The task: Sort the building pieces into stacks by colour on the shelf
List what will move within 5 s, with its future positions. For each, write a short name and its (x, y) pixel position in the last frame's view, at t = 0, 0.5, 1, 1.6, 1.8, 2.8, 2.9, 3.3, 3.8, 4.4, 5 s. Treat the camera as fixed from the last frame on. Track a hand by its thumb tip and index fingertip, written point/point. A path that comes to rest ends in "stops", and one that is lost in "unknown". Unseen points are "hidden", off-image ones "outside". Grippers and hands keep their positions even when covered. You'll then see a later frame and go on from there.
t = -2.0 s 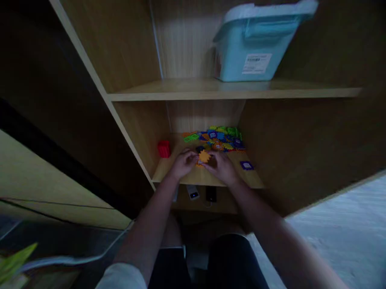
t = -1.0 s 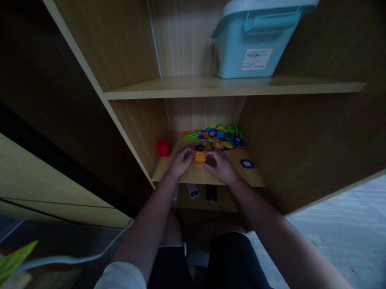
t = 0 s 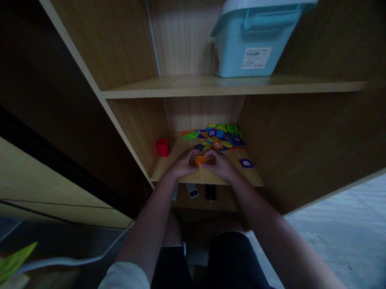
orange building piece with white window: (217, 145) (217, 145) (217, 145) (217, 145) (217, 145) (217, 145) (217, 145) (217, 145) (216, 145) (212, 150) (209, 153)
left hand: (198, 168)/(200, 153) (198, 167)/(200, 154) (197, 166)/(199, 154) (197, 166)/(199, 154) (197, 166)/(199, 154) (197, 165)/(199, 155) (197, 165)/(199, 155) (196, 165)/(199, 155) (195, 164)/(199, 155) (193, 161)/(197, 154) (196, 157)/(199, 157)
right hand: (203, 164)/(205, 158) (203, 165)/(204, 158) (203, 165)/(204, 158) (202, 165)/(203, 158) (202, 165)/(203, 157) (203, 165)/(203, 158) (203, 165)/(203, 157) (202, 161)/(204, 156) (215, 157)/(212, 149) (214, 155)/(209, 149) (210, 157)/(205, 154)

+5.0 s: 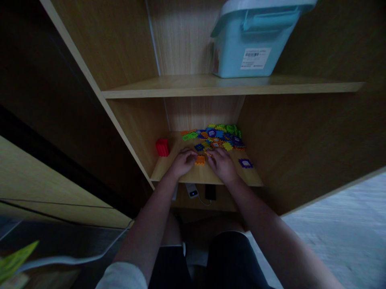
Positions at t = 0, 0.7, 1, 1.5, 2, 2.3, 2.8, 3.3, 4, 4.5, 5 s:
orange building piece with white window: (209, 153) (200, 155) (197, 154) (197, 159) stops
left hand: (196, 157)/(198, 157) (198, 157)/(199, 159) (191, 153)/(194, 156) (194, 153)/(195, 159) (194, 158)/(195, 151) (198, 165)/(198, 151) (198, 167)/(199, 152) (198, 166)/(199, 153) (197, 163)/(198, 153) (196, 162)/(198, 153) (193, 165)/(194, 158)
right hand: (210, 157)/(205, 154) (202, 166)/(194, 162) (202, 165)/(194, 161) (199, 167)/(197, 162) (201, 162)/(202, 158) (201, 162)/(202, 158) (201, 162)/(201, 159) (201, 160)/(201, 160) (205, 160)/(202, 159) (209, 159)/(204, 158) (210, 160)/(205, 157)

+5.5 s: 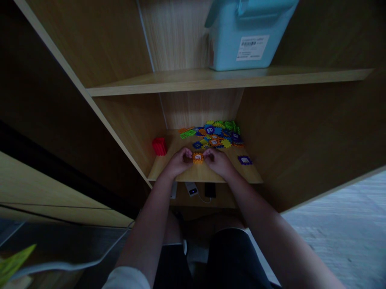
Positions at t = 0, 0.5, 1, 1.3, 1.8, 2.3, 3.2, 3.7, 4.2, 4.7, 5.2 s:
left hand: (191, 163)/(191, 157) (190, 163)/(191, 158) (191, 163)/(191, 159) (191, 163)/(192, 159) (190, 163)/(192, 159) (192, 161)/(194, 157) (194, 160)/(199, 161) (198, 163)/(198, 155) stops
right hand: (208, 158)/(203, 157) (206, 158)/(203, 157) (206, 158)/(202, 157) (207, 158)/(203, 157) (206, 159)/(202, 157) (212, 154)/(208, 153) (208, 156)/(201, 158) (207, 158)/(202, 155) (201, 165)/(199, 152) stops

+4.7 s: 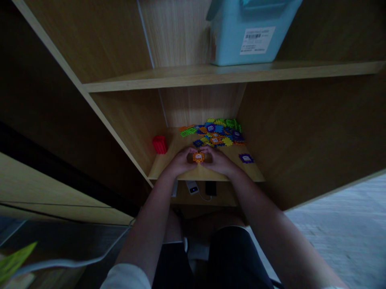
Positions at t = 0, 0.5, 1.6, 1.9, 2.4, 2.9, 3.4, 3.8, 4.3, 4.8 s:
right hand: (201, 163)/(199, 150) (201, 164)/(199, 151) (202, 162)/(199, 155) (201, 162)/(199, 154) (203, 154)/(203, 151) (202, 160)/(200, 151) (201, 163)/(199, 151) stops

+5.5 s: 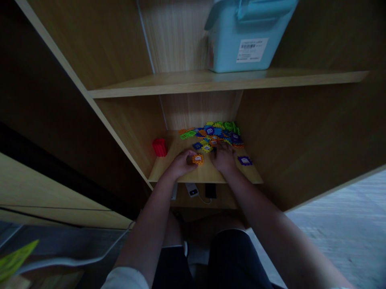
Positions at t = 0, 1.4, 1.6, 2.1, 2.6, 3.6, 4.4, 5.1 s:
orange building piece with white window: (213, 143) (210, 154) (210, 154) (209, 154) (209, 152) (198, 154) (198, 158) (198, 157)
left hand: (197, 166)/(197, 156) (197, 166)/(197, 157) (197, 166)/(197, 156) (197, 165)/(197, 156) (199, 165)/(197, 154) (196, 155)/(195, 156) (199, 166)/(197, 152) (199, 165)/(197, 152)
right hand: (212, 153)/(213, 145) (208, 158)/(210, 155) (208, 158)/(213, 153) (207, 158)/(212, 153) (208, 156)/(212, 151) (202, 162)/(203, 156) stops

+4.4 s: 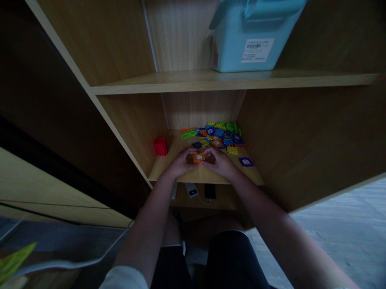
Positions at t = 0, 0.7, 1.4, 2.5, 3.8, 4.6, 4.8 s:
orange building piece with white window: (217, 143) (217, 143) (216, 144) (203, 155) (200, 154) stops
left hand: (200, 166)/(198, 152) (200, 165)/(198, 152) (199, 165)/(198, 152) (198, 156)/(198, 158) (201, 160)/(199, 158) (198, 155)/(196, 157) (197, 155)/(196, 158)
right hand: (203, 162)/(204, 156) (202, 162)/(203, 156) (210, 153)/(214, 149) (207, 159)/(202, 158) (202, 162)/(200, 154) (203, 160)/(203, 154) (203, 161)/(203, 154)

